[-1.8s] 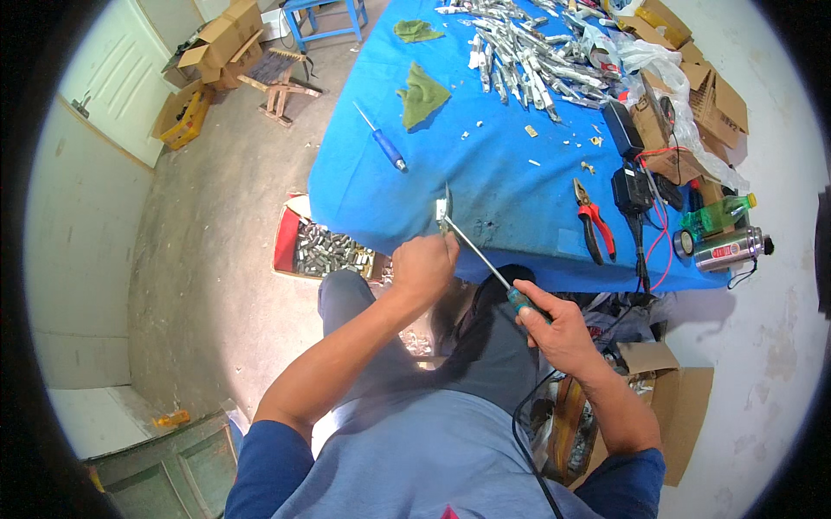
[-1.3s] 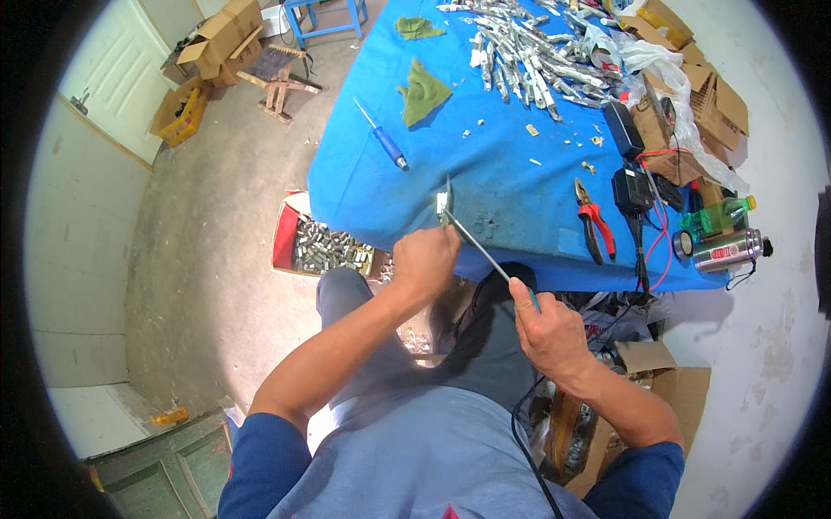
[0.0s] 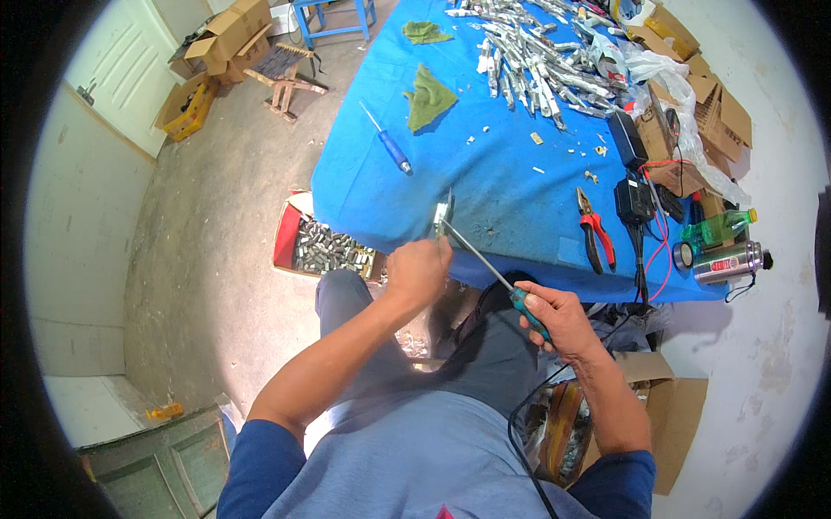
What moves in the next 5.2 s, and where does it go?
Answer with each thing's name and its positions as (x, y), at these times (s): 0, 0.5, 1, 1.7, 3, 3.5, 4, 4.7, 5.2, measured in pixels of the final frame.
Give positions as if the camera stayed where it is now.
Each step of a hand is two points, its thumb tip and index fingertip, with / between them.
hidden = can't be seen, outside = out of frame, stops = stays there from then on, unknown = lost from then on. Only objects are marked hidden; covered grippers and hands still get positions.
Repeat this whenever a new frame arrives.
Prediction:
long screwdriver with teal handle: (503, 280) (501, 277) (499, 282) (493, 282) (500, 287) (512, 267) (521, 255) (508, 278) (507, 268)
left hand: (447, 240)/(431, 263) (447, 238)/(417, 255) (443, 228)/(425, 242) (445, 229)/(427, 239) (446, 233)/(428, 246) (448, 232)/(429, 244) (447, 230)/(429, 242) (444, 234)/(426, 246) (447, 228)/(429, 240)
right hand: (530, 299)/(517, 288) (520, 309)/(522, 284) (517, 318)/(517, 286) (510, 318)/(511, 286) (522, 313)/(512, 297) (538, 290)/(526, 279) (551, 268)/(535, 263) (534, 299)/(519, 289) (531, 288)/(521, 277)

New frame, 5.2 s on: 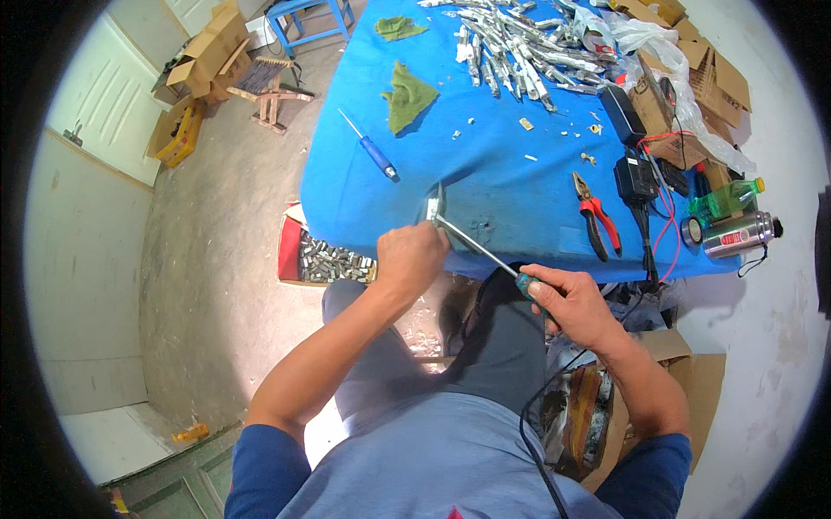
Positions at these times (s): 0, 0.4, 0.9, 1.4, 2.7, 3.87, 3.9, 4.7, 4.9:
long screwdriver with teal handle: (505, 267) (503, 259) (505, 274) (503, 278) (488, 217) (506, 201) (506, 201) (502, 213) (498, 214)
silver metal hinge-like part: (432, 213) (431, 207) (436, 214) (436, 216) (439, 223) (468, 228) (469, 228) (467, 235) (466, 234)
left hand: (440, 229)/(425, 244) (438, 223)/(426, 239) (443, 229)/(425, 243) (444, 233)/(427, 245) (454, 236)/(434, 251) (436, 246)/(442, 283) (437, 244)/(444, 281) (477, 248)/(479, 271) (481, 245)/(489, 264)
right hand: (532, 287)/(522, 274) (525, 292)/(526, 263) (531, 296)/(518, 283) (528, 307)/(516, 283) (477, 254)/(478, 228) (494, 238)/(507, 212) (494, 239)/(507, 212) (492, 252)/(506, 223) (489, 256)/(505, 223)

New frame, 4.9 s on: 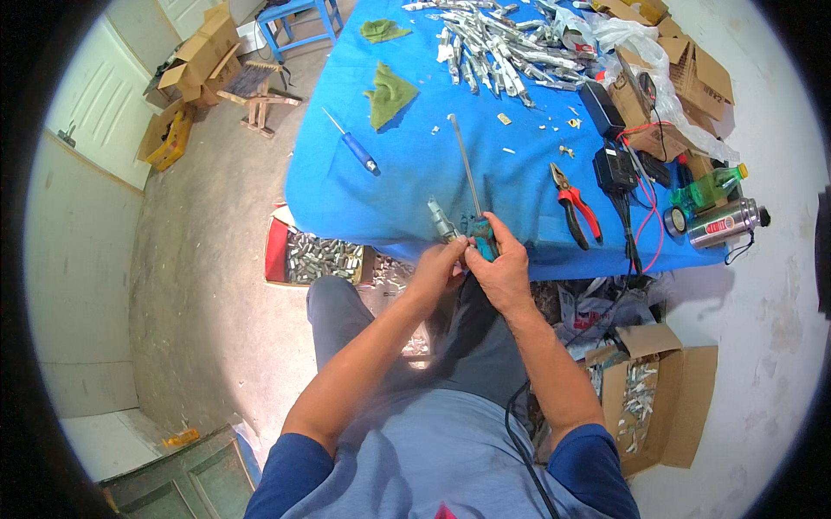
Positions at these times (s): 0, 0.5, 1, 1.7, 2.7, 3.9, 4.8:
long screwdriver with teal handle: (476, 205) (507, 258) (510, 293) (496, 294) (507, 287) (494, 286) (491, 272)
silver metal hinge-like part: (445, 226) (445, 226) (442, 225) (436, 221) (433, 221) (427, 217) (421, 215)
left hand: (460, 235)/(470, 256) (456, 239)/(460, 265) (456, 237)/(461, 265) (449, 236)/(461, 262) (444, 238)/(453, 266) (415, 222)/(426, 260) (417, 224)/(417, 259)
right hand: (469, 247)/(484, 214) (528, 303)/(522, 266) (538, 329)/(524, 298) (520, 323)/(507, 299) (536, 302)/(518, 289) (517, 319)/(511, 287) (516, 309)/(508, 278)

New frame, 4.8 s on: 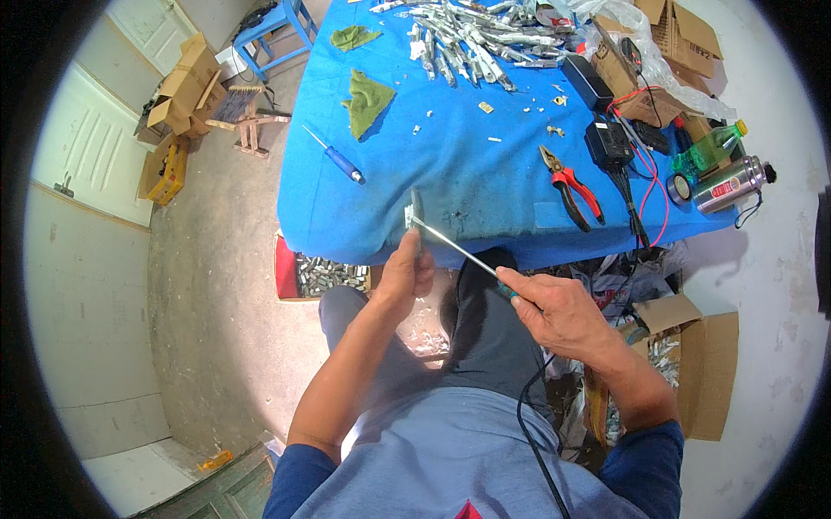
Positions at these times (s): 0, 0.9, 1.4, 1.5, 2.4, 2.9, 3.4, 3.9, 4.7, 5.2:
long screwdriver with teal handle: (488, 269) (486, 279) (488, 276) (488, 274) (488, 278) (482, 273) stops
right hand: (518, 304)/(506, 272) (511, 309)/(498, 280) (512, 309)/(505, 277) (511, 310)/(506, 274) (512, 299)/(502, 282) (502, 306)/(499, 272) (510, 315)/(499, 288) stops

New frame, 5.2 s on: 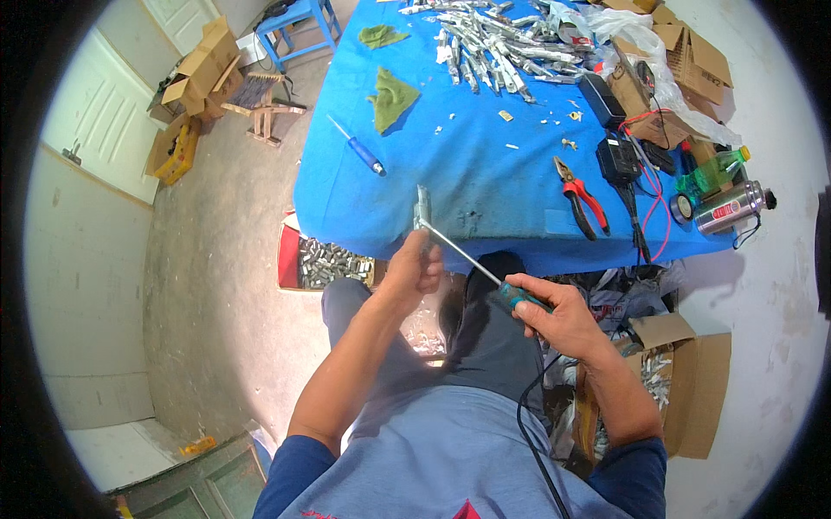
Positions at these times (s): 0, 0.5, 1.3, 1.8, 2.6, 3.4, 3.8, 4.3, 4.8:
long screwdriver with teal handle: (491, 275) (490, 275) (493, 257) (494, 266) (494, 257) (492, 266) (489, 272) (492, 258) (495, 257)
left hand: (423, 226)/(429, 255) (435, 228)/(440, 262) (448, 236)/(440, 252) (439, 230)/(435, 260) (446, 229)/(439, 258) (430, 231)/(426, 264) stops
right hand: (520, 308)/(509, 282) (518, 303)/(507, 281) (523, 289)/(514, 263) (519, 293)/(510, 272) (523, 290)/(509, 261) (521, 282)/(506, 270) (520, 303)/(509, 273) (523, 290)/(514, 261) (524, 287)/(513, 254)

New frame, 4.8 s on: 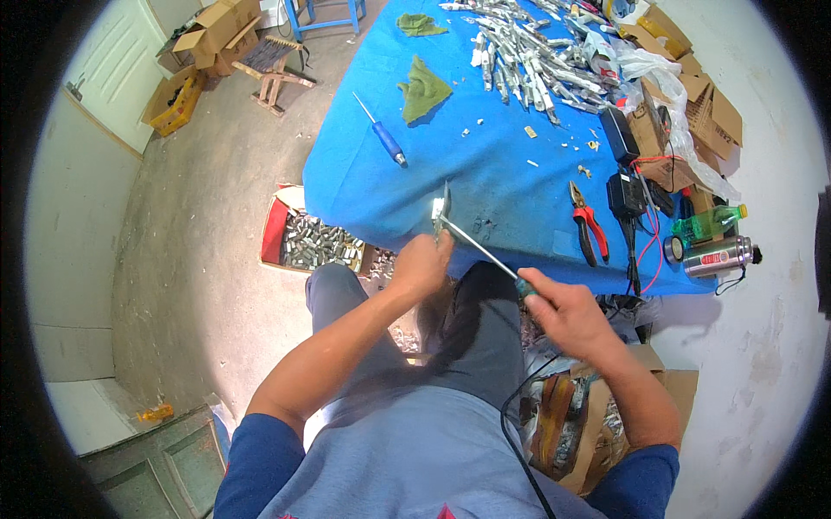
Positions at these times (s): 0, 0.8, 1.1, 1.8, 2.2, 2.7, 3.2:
right hand: (530, 302)/(524, 270) (531, 306)/(523, 284) (531, 302)/(522, 283) (527, 304)/(523, 274) (527, 303)/(518, 270) (516, 314)/(510, 283) (536, 300)/(529, 272)

